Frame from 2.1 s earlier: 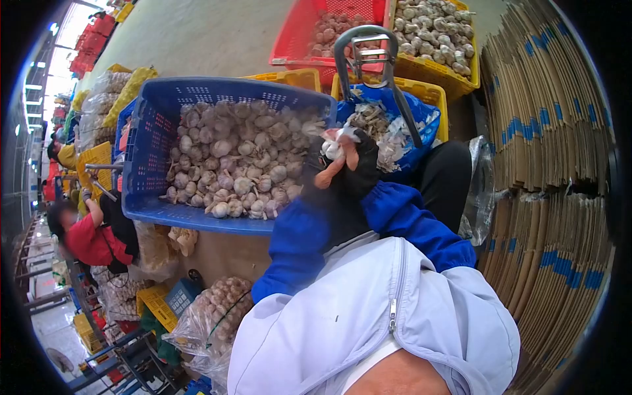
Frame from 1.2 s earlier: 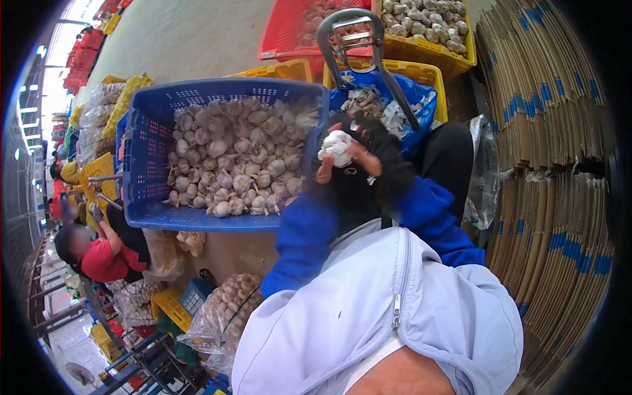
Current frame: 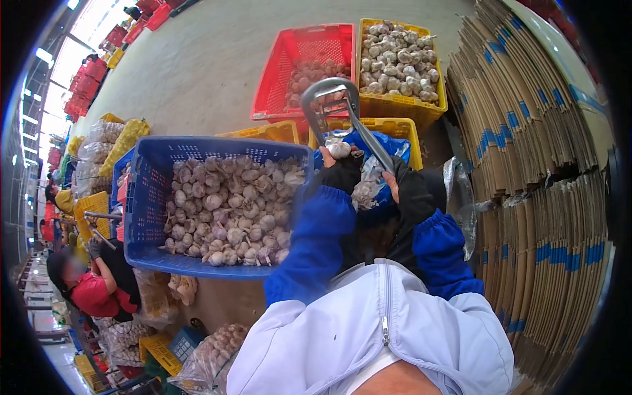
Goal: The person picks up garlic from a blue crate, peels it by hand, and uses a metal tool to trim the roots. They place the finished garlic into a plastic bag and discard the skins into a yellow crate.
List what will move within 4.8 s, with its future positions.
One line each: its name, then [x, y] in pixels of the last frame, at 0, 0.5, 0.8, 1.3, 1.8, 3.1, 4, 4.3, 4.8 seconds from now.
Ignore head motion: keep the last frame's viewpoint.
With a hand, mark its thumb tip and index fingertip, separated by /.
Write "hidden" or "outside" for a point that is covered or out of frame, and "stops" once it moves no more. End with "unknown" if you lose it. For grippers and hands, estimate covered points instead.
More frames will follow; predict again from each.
white garlic bulb: [339, 149] [339, 142] [327, 152] [336, 149] [344, 143] [344, 175] [334, 198] [355, 201] [336, 192]
left hand: [317, 148]/[342, 144] [317, 139]/[338, 135] [323, 153]/[327, 146] [341, 157]/[331, 139] [336, 149]/[347, 138] [319, 170]/[338, 163] [314, 189]/[343, 191] [341, 193]/[359, 197] [320, 189]/[342, 189]
right hand: [386, 173]/[391, 160] [374, 164]/[381, 157] [374, 166]/[381, 161] [384, 176]/[389, 167] [384, 176]/[392, 167] [334, 186]/[340, 168] [353, 198]/[354, 182] [351, 198]/[349, 191] [366, 209]/[370, 199]

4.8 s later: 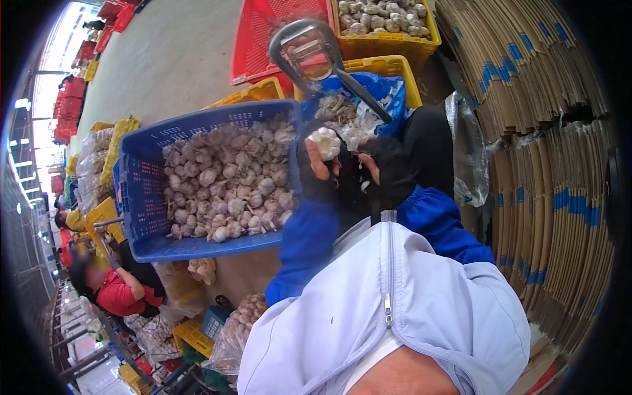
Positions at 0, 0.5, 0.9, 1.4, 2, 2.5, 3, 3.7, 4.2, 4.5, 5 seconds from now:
white garlic bulb: [324, 143] [319, 147] [446, 150] hidden hidden hidden hidden hidden hidden hidden hidden
clear plastic bag of garlic: [468, 151] [468, 151] [468, 151] [467, 148] [480, 165] [477, 170] [477, 158] stops
left hand: [304, 143]/[330, 138] [295, 142]/[326, 144] [435, 138]/[422, 141] [459, 137]/[446, 131] [463, 158]/[456, 171] [462, 179]/[449, 183] [408, 162]/[407, 169] [166, 180]/[157, 179] [167, 162]/[160, 161] [167, 154]/[161, 153] [165, 153]/[159, 153]
right hand: [361, 157]/[365, 146] [350, 190]/[351, 186] [439, 153]/[440, 145] [485, 158]/[498, 156] [512, 155]/[509, 164] [500, 148]/[500, 154] [518, 144]/[521, 139] [297, 170]/[292, 164] [232, 147]/[232, 135] [236, 138]/[239, 129] [225, 131]/[233, 122]

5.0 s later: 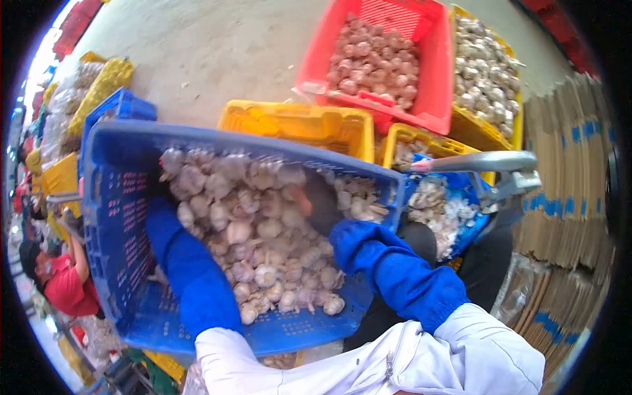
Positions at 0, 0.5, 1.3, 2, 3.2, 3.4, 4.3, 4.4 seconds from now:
white garlic bulb: hidden hidden hidden hidden [480, 263] [482, 244] [487, 237] [484, 231]
metal cutter lever blade: [488, 223] [488, 223] [488, 223] [488, 223] [511, 250] stops
pile of unpeeled garlic bulbs: [259, 232] [253, 231] [256, 229] [247, 253] [268, 250] stops
left hand: [163, 155]/[153, 149] [167, 173]/[156, 169] [191, 178]/[177, 175] [312, 253]/[295, 246] [470, 268]/[484, 255] [471, 244]/[487, 240] [487, 241]/[488, 231] [484, 235]/[486, 225]
right hand: [296, 182]/[305, 164] [293, 184]/[288, 171] [308, 205]/[305, 179] [326, 267]/[317, 246] [506, 283]/[507, 267] [510, 285]/[511, 269] stops

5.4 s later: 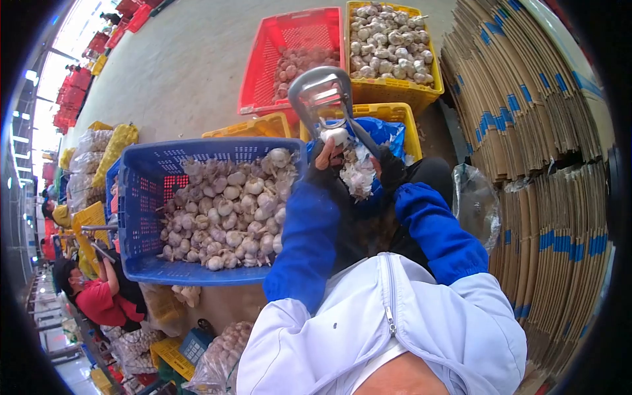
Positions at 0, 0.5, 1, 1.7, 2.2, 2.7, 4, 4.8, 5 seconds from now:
white garlic bulb: [334, 135] [334, 137] [334, 170] [327, 158] [322, 156] [333, 141] [465, 214] hidden hidden
white garlic bulb: [279, 157] [279, 157] [279, 157] [279, 157] [279, 157] [279, 157] [283, 158] [333, 145] [335, 140]
left hand: [329, 135]/[339, 132] [328, 137]/[343, 139] [340, 176]/[330, 158] [314, 153]/[332, 154] [300, 154]/[323, 151] [316, 140]/[339, 135] [285, 157]/[277, 150] [331, 148]/[334, 138] [344, 145]/[341, 135]
right hand: [370, 159]/[378, 150] [391, 173]/[394, 172] [382, 170]/[387, 169] [389, 175]/[389, 173] [391, 176]/[392, 176] [386, 173]/[391, 168] [471, 205]/[480, 195] [383, 171]/[387, 149] [388, 172]/[391, 150]

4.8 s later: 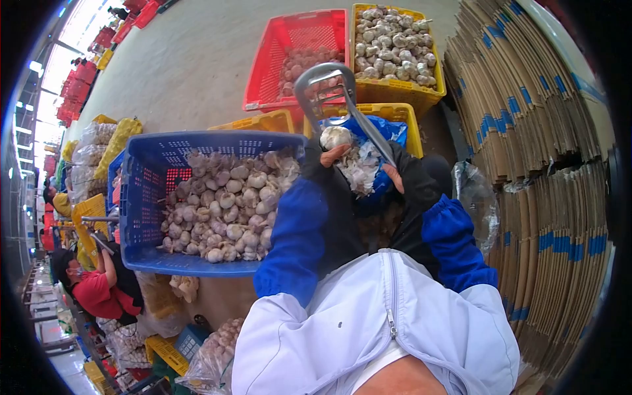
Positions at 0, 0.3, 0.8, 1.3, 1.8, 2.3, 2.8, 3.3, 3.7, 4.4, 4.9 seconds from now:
white garlic bulb: [336, 139] [338, 134] [336, 134] [326, 148] [335, 135] [336, 134] [331, 143] [339, 175] [354, 177] [476, 206] hidden
left hand: [334, 142]/[337, 133] [347, 138]/[345, 129] [347, 135]/[344, 130] [308, 145]/[330, 137] [318, 133]/[337, 125] [324, 135]/[340, 129] [316, 142]/[334, 134] [319, 173]/[327, 163] [332, 175]/[334, 169] [276, 191]/[260, 181] [292, 178]/[281, 165]
right hand: [384, 164]/[388, 143] [389, 166]/[392, 145] [376, 155]/[379, 142] [386, 167]/[389, 156] [392, 167]/[397, 151] [386, 165]/[393, 152] [376, 151]/[380, 141] [350, 173]/[343, 168] [364, 158]/[348, 159] [472, 203]/[478, 195] [381, 159]/[384, 146]

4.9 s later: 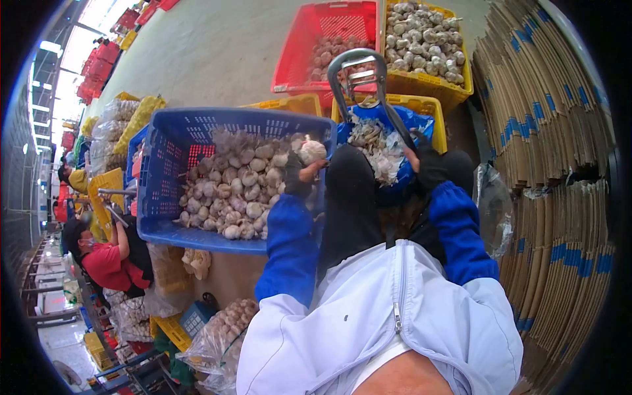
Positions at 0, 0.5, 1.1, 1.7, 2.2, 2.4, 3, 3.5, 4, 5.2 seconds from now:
white garlic bulb: [312, 152] [356, 120] [352, 114] [346, 136] [357, 127] [362, 116] [363, 117] [363, 115] [376, 147] [380, 165]
left hand: [319, 160]/[308, 146] [367, 133]/[356, 111] [364, 120]/[355, 115] [335, 128]/[349, 124] [335, 121]/[359, 117] [342, 115]/[365, 111] [340, 116]/[367, 111] [343, 113]/[370, 109] [348, 146]/[364, 143] [385, 168]/[385, 158]
right hand: [407, 148]/[411, 136] [414, 148]/[411, 154] [405, 149]/[410, 141] [407, 147]/[410, 147] [418, 151]/[417, 149] [418, 150]/[419, 149] [416, 151]/[424, 148] [399, 142]/[407, 136] [369, 152]/[371, 143] [385, 141]/[382, 149]

